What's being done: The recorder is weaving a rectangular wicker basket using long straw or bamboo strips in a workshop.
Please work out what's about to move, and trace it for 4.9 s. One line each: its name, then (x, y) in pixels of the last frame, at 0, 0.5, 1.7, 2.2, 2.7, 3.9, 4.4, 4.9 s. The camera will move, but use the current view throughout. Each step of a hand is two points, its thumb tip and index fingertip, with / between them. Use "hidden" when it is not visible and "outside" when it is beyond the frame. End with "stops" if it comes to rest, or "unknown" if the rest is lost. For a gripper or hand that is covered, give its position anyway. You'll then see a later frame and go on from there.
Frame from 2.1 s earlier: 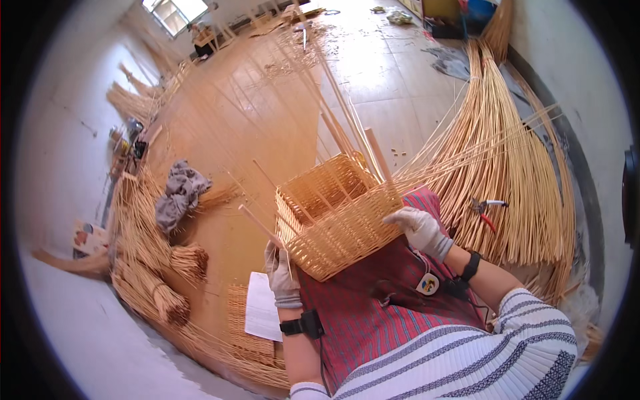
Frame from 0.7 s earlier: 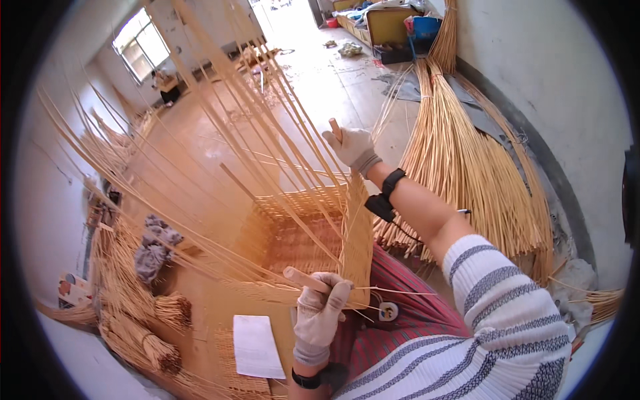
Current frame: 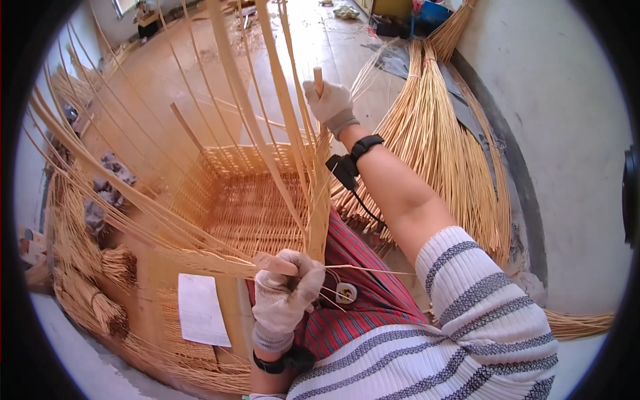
rectangular wicker basket: (255, 212) (267, 221) (269, 224) (272, 231) (278, 243) (236, 230) (238, 228) (244, 217)
left hand: (320, 271)/(315, 271) (225, 298)/(227, 294) (261, 291)/(254, 298) (262, 286)/(250, 291) (265, 297)/(252, 295) (284, 316)/(284, 313) (293, 300)/(287, 284) (235, 339)/(232, 333)
right hand: (301, 84)/(313, 96) (343, 128)/(349, 135) (323, 211)/(300, 236) (410, 145)/(393, 172) (516, 130)/(520, 153) (255, 265)/(249, 295) (353, 248)/(341, 225) (325, 251)/(314, 247)

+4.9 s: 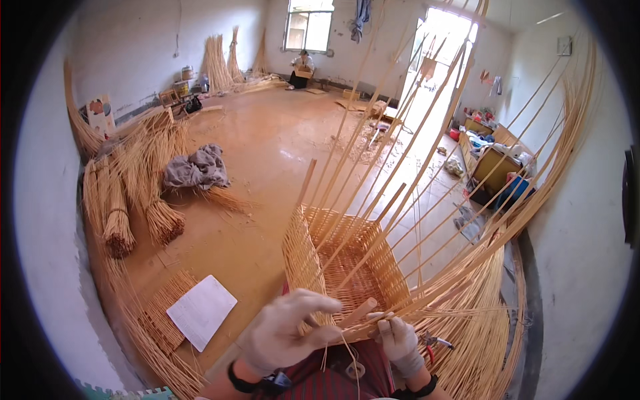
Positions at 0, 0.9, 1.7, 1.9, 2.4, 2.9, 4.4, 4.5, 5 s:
rectangular wicker basket: (345, 272) (345, 277) (345, 276) (344, 274) (361, 272) (362, 275) (329, 268) stops
left hand: (329, 318)/(333, 312) (262, 380)/(267, 338) (268, 390)/(283, 313) (305, 344)/(318, 294) (348, 321)/(347, 322) (352, 322)/(334, 326) (369, 283)/(367, 236) (366, 284)/(368, 236) (371, 289)/(365, 239)
right hand: (381, 319)/(373, 316) (378, 321)/(370, 317) (378, 323)/(371, 318) (380, 321)/(369, 321) (374, 314)/(365, 316) (420, 316)/(425, 306) (374, 348)/(372, 344) (370, 347)/(368, 341) (371, 346)/(366, 342)

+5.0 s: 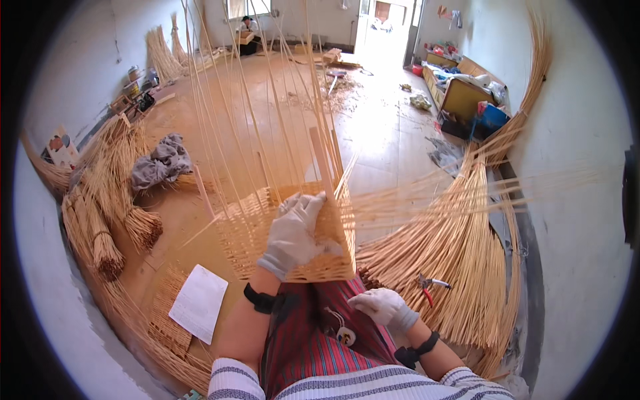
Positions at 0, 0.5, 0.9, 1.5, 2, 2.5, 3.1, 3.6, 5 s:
rectangular wicker basket: (288, 234) (310, 229) (316, 221) (301, 217) (293, 224) (296, 219) (295, 246) (294, 244) (291, 243)
left hand: (339, 246)/(320, 194) (319, 284)/(302, 243) (295, 205)/(279, 172) (250, 203)/(243, 207) (245, 219)/(244, 225) (227, 224)/(229, 229) (245, 276)/(238, 267) (239, 265)/(232, 268) (266, 283)/(262, 257)
right hand: (359, 305)/(353, 301) (379, 176)/(378, 170) (376, 192)/(372, 196) (350, 184)/(347, 186) (348, 197)/(351, 194) (367, 185)/(349, 190) (372, 218)/(353, 228) (327, 261)/(331, 248) (297, 253)/(296, 253)

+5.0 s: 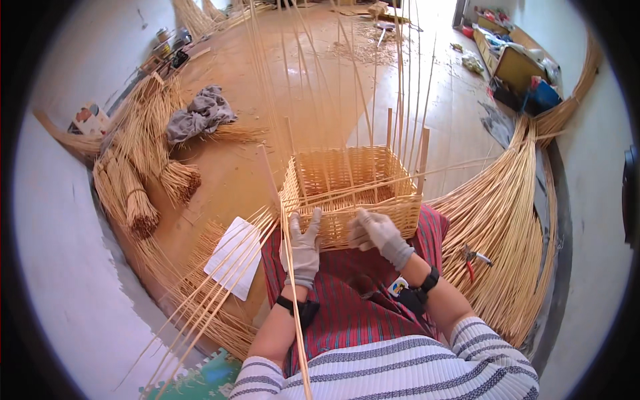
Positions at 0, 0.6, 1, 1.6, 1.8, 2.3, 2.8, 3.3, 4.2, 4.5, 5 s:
left hand: (317, 239)/(316, 211) (319, 240)/(315, 214) (305, 232)/(319, 202) (342, 199)/(337, 180) (365, 199)/(365, 199) (389, 220)/(399, 188) (416, 207)/(416, 186) (408, 200)/(409, 179) (415, 131)/(418, 124) (348, 230)/(344, 217) (282, 253)/(281, 244)
right hand: (357, 209)/(355, 209) (286, 190)/(292, 183) (341, 171)/(339, 152) (391, 200)/(389, 194) (388, 178)/(384, 161) (418, 163)/(423, 141) (442, 167)/(427, 170) (445, 197)/(431, 193) (402, 178)/(408, 177) (411, 177)/(413, 174) (297, 304)/(280, 286)

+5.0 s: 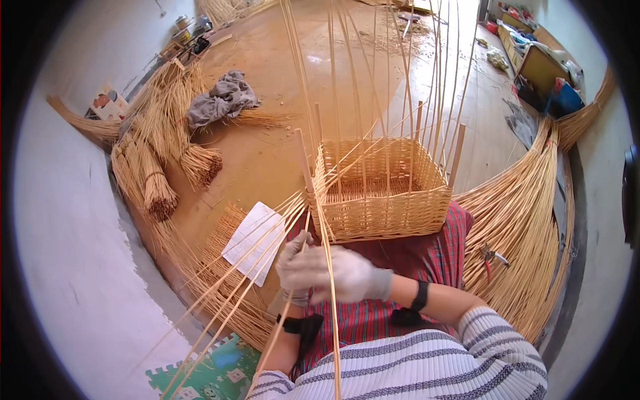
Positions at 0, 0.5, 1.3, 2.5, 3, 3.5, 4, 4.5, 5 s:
left hand: (306, 242)/(305, 233) (281, 221)/(288, 210) (327, 201)/(323, 205) (362, 209)/(354, 172) (366, 197)/(359, 199) (375, 189)/(362, 192) (400, 183)/(392, 174) (417, 196)/(408, 175) (322, 206)/(311, 204)
right hand: (320, 294)/(304, 276) (408, 183)/(398, 199) (375, 151)/(380, 132) (390, 145)/(398, 129) (406, 205)/(413, 188) (436, 183)/(438, 177) (447, 197)/(449, 191) (449, 206)/(458, 190) (354, 215)/(359, 185)

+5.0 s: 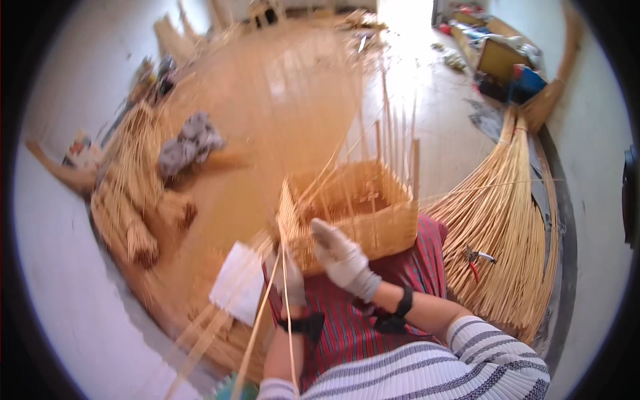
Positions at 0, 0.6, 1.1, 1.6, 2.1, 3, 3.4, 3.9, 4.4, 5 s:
left hand: (287, 246)/(277, 245) (290, 263)/(274, 247) (289, 257)/(273, 241) (291, 264)/(276, 252) (318, 229)/(321, 218) (325, 218)/(319, 211) (354, 215)/(347, 208) (382, 229)/(398, 199) (274, 256)/(268, 254) (278, 240)/(274, 223)
right hand: (318, 250)/(317, 221) (286, 202)/(321, 181) (287, 184)/(278, 188) (308, 213)/(302, 205) (348, 225)/(345, 218) (397, 209)/(396, 205) (396, 179)/(398, 161) (443, 170)/(445, 160) (381, 238)/(375, 231) (295, 307)/(293, 300)

